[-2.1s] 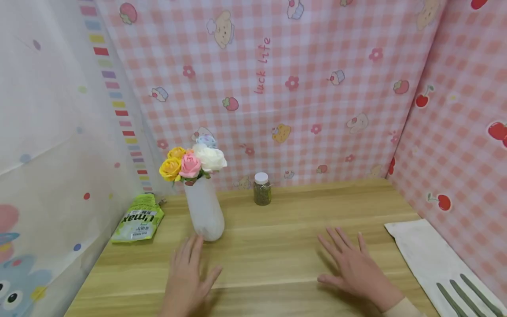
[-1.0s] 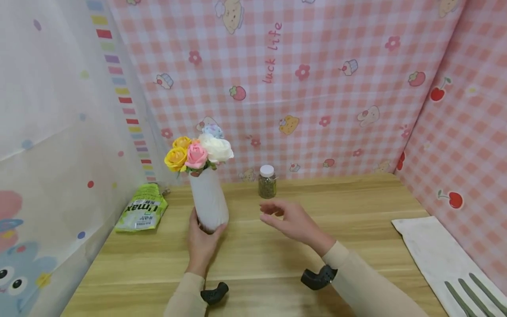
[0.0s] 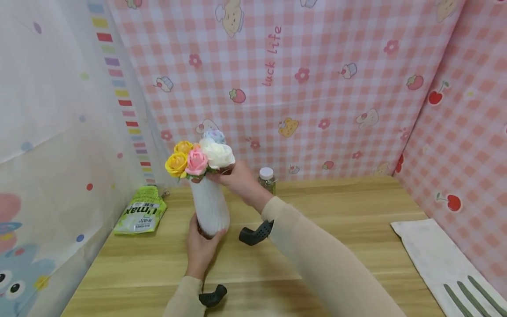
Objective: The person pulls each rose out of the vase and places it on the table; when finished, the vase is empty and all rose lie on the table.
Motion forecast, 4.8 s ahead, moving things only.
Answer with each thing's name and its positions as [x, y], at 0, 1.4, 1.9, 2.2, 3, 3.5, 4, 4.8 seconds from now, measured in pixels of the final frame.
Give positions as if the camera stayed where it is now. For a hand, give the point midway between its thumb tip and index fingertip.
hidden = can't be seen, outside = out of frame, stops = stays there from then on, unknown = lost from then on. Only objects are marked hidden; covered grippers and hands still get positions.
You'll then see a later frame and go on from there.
white rose: [219, 155] [224, 145] [221, 148] [220, 145] [243, 130] [263, 130] [262, 128] [301, 125]
right hand: [210, 168] [211, 165] [212, 171] [211, 172] [221, 151] [233, 146] [233, 150] [265, 141]

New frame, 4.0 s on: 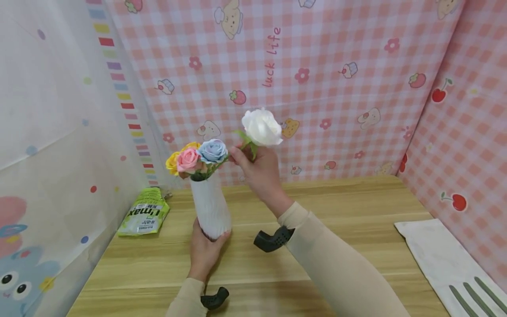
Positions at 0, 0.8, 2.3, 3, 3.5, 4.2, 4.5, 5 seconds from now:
white rose: [261, 129] [300, 126] [359, 195] [348, 201] [355, 200] [353, 201] [353, 202] [352, 206]
right hand: [233, 151] [264, 142] [351, 210] [352, 218] stops

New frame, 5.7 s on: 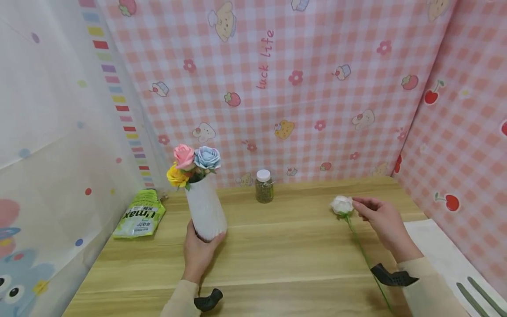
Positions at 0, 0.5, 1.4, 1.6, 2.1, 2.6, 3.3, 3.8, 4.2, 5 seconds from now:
light blue rose: [207, 158] [207, 158] [207, 158] [208, 158] [210, 155] [216, 140] [218, 143] [249, 131] [286, 133] [360, 178]
right hand: [346, 198] [288, 180] [207, 177] [204, 175] [204, 171] [206, 158] [205, 163] [227, 151] [255, 148] [324, 187]

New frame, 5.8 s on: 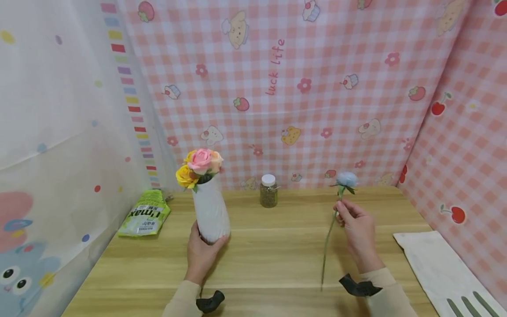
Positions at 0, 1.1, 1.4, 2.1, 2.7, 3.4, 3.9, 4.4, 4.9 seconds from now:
light blue rose: [346, 180] [326, 204] [324, 208] [325, 213] stops
right hand: [332, 199] [322, 221] [321, 223] [323, 228] [322, 228] [326, 228] [327, 228] [327, 227] [328, 220]

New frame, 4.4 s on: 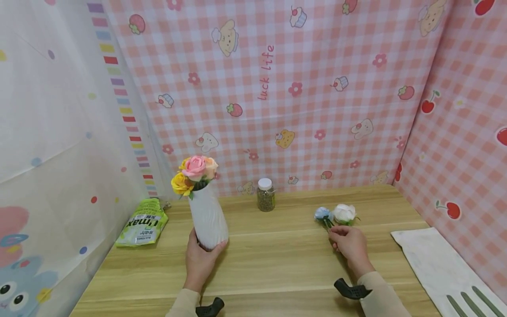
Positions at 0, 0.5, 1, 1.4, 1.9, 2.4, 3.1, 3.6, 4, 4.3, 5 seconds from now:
pink rose: [196, 167] [196, 167] [196, 167] [196, 167] [196, 167] [195, 166] [194, 165] [194, 150] [210, 150] [215, 155] [283, 140]
right hand: [325, 228] [325, 221] [313, 206] [257, 191] [202, 185] [195, 184] [196, 183] [193, 171] [200, 167] [206, 170] [257, 152]

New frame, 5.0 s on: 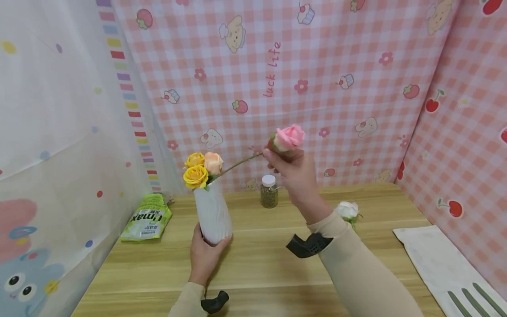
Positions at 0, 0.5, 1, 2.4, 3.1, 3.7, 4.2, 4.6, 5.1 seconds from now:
pink rose: [289, 137] [370, 163] [370, 179] [316, 177] [306, 201] [305, 211] stops
right hand: [265, 149] [327, 167] [336, 185] [315, 196] [307, 215] [305, 223] stops

